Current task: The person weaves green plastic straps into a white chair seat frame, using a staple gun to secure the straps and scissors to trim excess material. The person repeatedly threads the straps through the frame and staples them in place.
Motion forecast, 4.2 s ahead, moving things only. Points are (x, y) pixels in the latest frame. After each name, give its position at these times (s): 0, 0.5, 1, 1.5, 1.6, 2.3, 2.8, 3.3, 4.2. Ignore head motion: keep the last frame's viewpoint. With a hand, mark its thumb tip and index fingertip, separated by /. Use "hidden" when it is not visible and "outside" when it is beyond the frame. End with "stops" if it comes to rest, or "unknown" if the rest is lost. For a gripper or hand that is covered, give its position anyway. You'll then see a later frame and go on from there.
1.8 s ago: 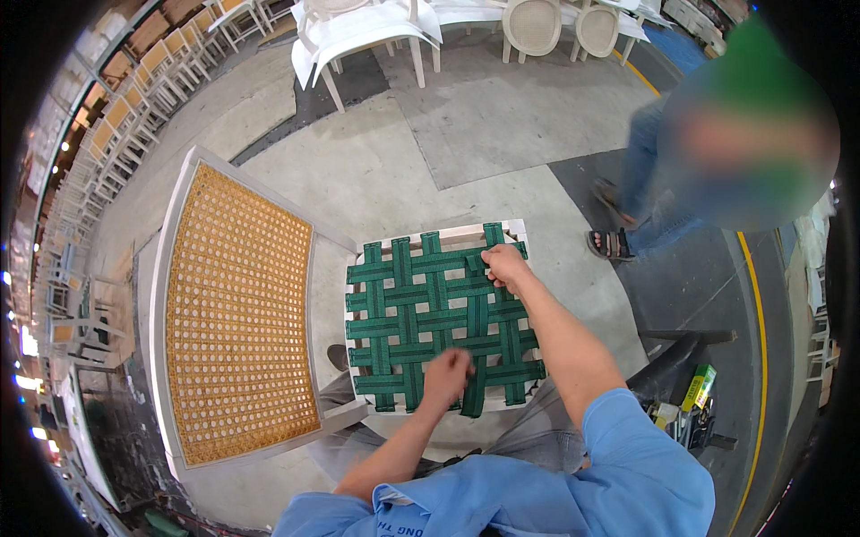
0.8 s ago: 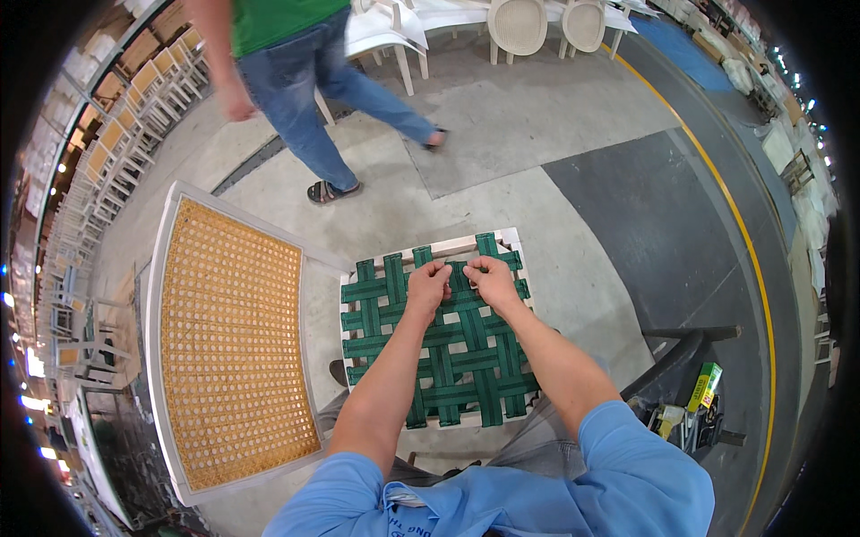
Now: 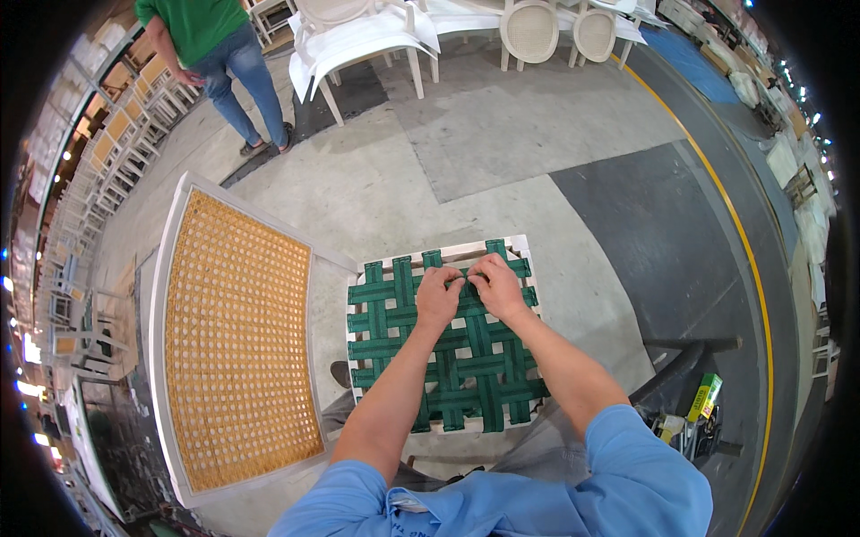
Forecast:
long green webbing strap: (476, 329) (475, 324) (478, 332) (457, 351) (454, 357) (481, 348) stops
yellow pneumatic staple gun: (669, 428) (669, 428) (669, 428) (669, 428) (669, 428) (665, 419) (496, 270) (475, 266) (464, 269)
left hand: (460, 281)/(456, 272) (464, 291)/(458, 272) (470, 274)/(464, 252) (463, 270)/(456, 247) (466, 272)/(460, 249) (470, 275)/(464, 251) (478, 275)/(472, 251) (477, 275)/(471, 252) (465, 276)/(463, 260)
right hand: (473, 277)/(473, 273) (468, 246)/(469, 245) (467, 246)/(468, 244) (690, 360)/(685, 361) (703, 420)/(700, 421) (655, 422)/(668, 403) (493, 242)/(497, 249) (472, 244)/(479, 255) (461, 248)/(470, 259)

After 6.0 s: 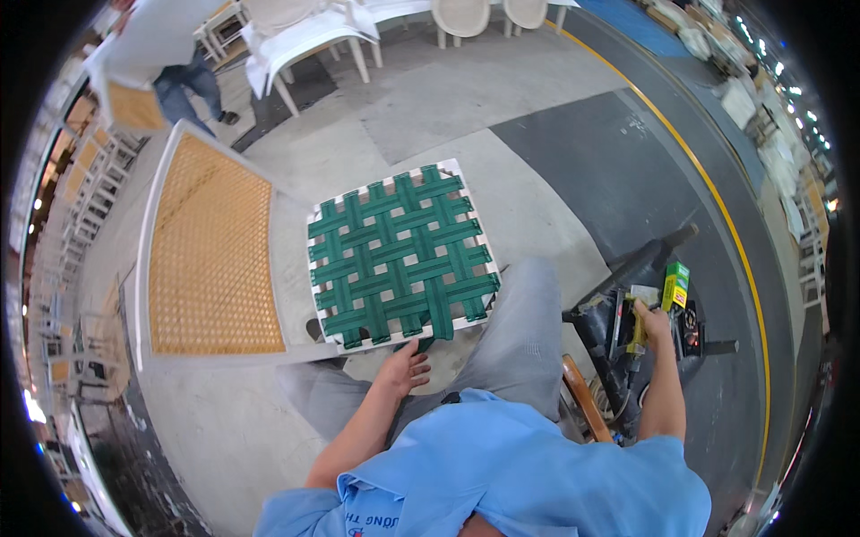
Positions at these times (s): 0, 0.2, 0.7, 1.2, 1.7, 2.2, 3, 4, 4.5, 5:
long green webbing strap: (435, 298) (435, 298) (435, 298) (435, 298) (436, 308) (455, 332) (445, 306) (442, 300) (437, 314) (439, 324)
left hand: (417, 341)/(420, 348) (415, 323)/(422, 333) (398, 309)/(404, 308) (399, 323)/(406, 321) (443, 310)/(439, 317) (472, 348)/(473, 366) (457, 322)/(443, 282) (453, 320)/(439, 276) (435, 345)/(449, 354) (427, 330)/(440, 330)
right hand: (635, 297)/(636, 304) (632, 287)/(639, 281) (478, 230)/(493, 228) (472, 239)/(472, 242) (470, 246)/(473, 239) (445, 323)/(455, 331) (453, 329)/(466, 332) (450, 297)/(433, 302) (455, 292)/(440, 298) (469, 306)/(456, 313)

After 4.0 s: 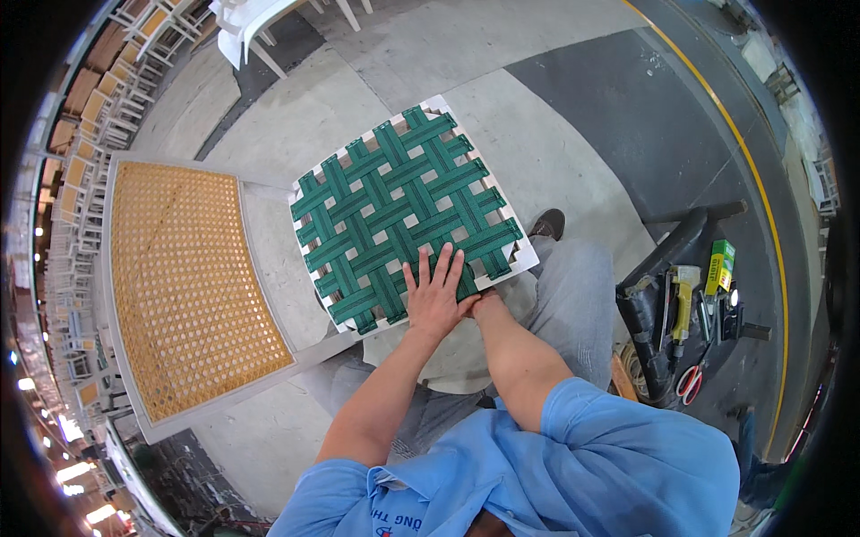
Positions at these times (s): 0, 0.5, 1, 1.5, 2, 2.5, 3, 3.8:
long green webbing strap: (465, 282) (460, 291) (462, 305) (469, 299) (463, 285) (461, 277) (462, 274) (469, 271)
yellow pneumatic staple gun: (681, 301) (681, 301) (681, 301) (681, 301) (681, 301) (688, 313) (688, 306) (513, 297)
left hand: (478, 299)/(460, 250) (459, 323)/(475, 334) (450, 302)/(464, 300) (459, 286)/(472, 282) (459, 272)/(470, 267) (454, 260)/(460, 259) (465, 262)/(468, 259) (468, 255)/(479, 250)
right hand: (474, 264)/(456, 270) (480, 257)/(464, 264) (496, 271)/(482, 279) (490, 263)/(479, 271) (483, 300)/(487, 313) (682, 318)/(690, 316) (671, 300)/(677, 282) (480, 294)/(494, 292)

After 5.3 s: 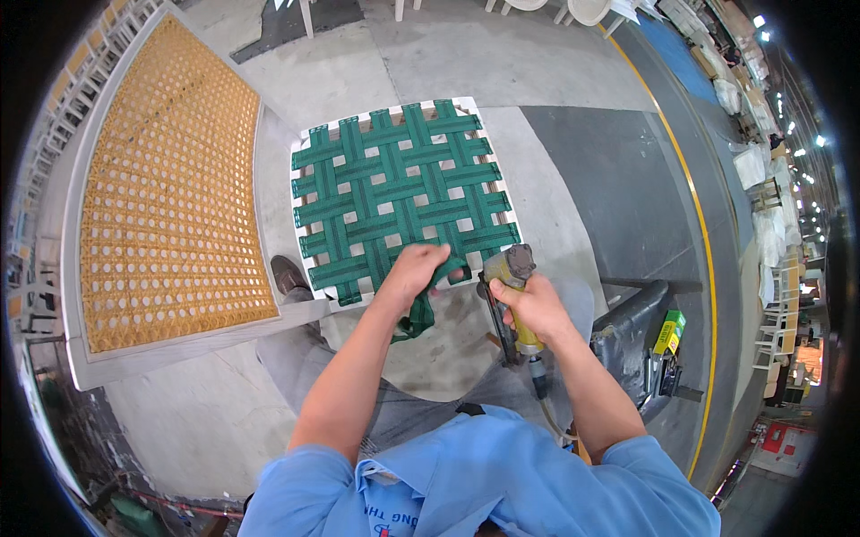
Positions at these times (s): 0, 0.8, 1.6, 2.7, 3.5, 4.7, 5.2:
long green webbing strap: (433, 285) (426, 282) (438, 293) (441, 300) (439, 295) (444, 361) (426, 355)
yellow pneumatic staple gun: (513, 295) (486, 291) (674, 367) (654, 371) stops
red-and-white handled scissors: (632, 424) (632, 424) (632, 424) (633, 427) (556, 291) (661, 384) (642, 423)
left hand: (449, 248)/(457, 269) (451, 233)/(459, 252) (447, 270)/(445, 269) (455, 290)/(446, 284) (442, 255)/(448, 259) (419, 362)/(426, 342) (382, 383)/(387, 364)
right hand: (490, 284)/(496, 290) (465, 284)/(475, 290) (666, 344)/(659, 346) (626, 431)/(637, 431) (522, 298)/(521, 269) (630, 359)/(651, 347) (627, 417)/(640, 416)

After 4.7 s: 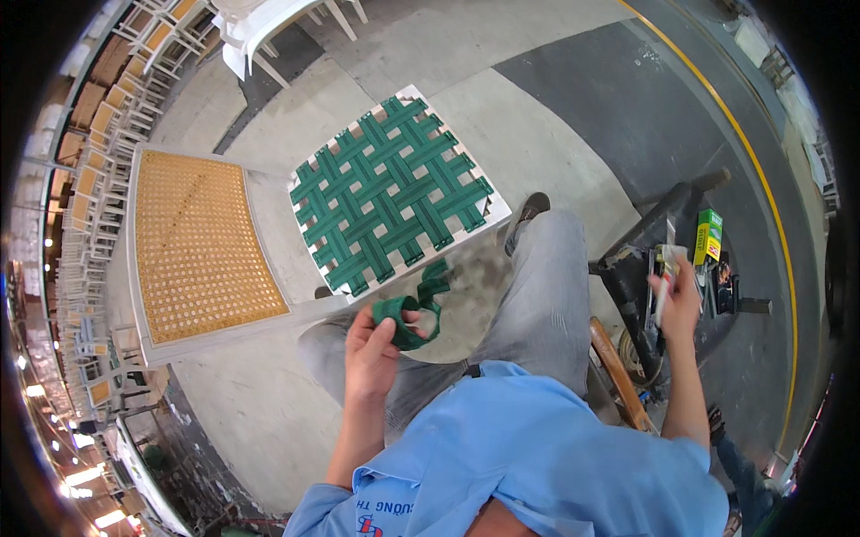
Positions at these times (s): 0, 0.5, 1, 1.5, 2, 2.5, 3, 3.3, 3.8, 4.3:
white chair with cane back and webbed seat: (360, 208) (360, 208) (360, 208) (360, 208) (360, 208) (360, 208) (360, 208) (360, 208) (370, 223) (357, 222)
long green webbing strap: (414, 315) (346, 304) (287, 376) (340, 415) (304, 427) (274, 390) (396, 300) (416, 311) (453, 334) (412, 281)
red-and-white handled scissors: (662, 295) (693, 351) (674, 382) (674, 382) (674, 382) (674, 382) (674, 382) (674, 382) hidden hidden
left hand: (388, 320)/(395, 303) (312, 326)/(320, 315) (288, 400)/(235, 351) (218, 495)/(237, 485) (166, 464)/(157, 437) (205, 364)/(245, 361) (362, 279)/(379, 266) (419, 318)/(430, 311) (451, 325)/(461, 317) (386, 265)/(392, 251)
right hand: (651, 278)/(675, 258) (686, 348)/(701, 344) (465, 306)/(451, 269) (416, 332)/(392, 305) (457, 325)/(448, 311) (392, 401)/(366, 377) (438, 349)/(436, 336) (437, 211)/(436, 195) (478, 210)/(493, 211) (450, 297)/(442, 287)

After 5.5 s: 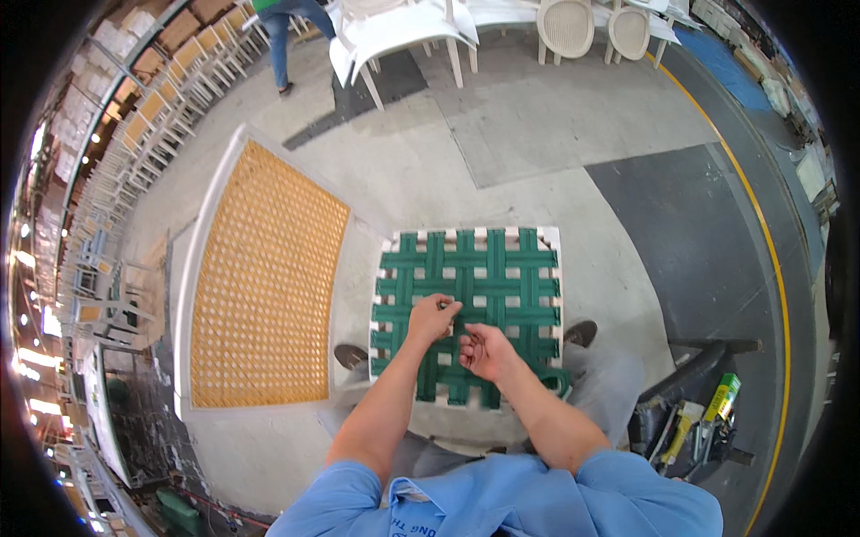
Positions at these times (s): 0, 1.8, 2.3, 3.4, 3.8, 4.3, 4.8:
long green webbing strap: (460, 342) (464, 342) (465, 335) (461, 341) (469, 342) (495, 359) (452, 321)
left hand: (455, 304)/(455, 307) (443, 338)/(438, 332) (447, 324)/(425, 310) (440, 329)/(440, 308) (419, 318)/(426, 317) (400, 280)/(408, 286) (365, 255)/(374, 273)

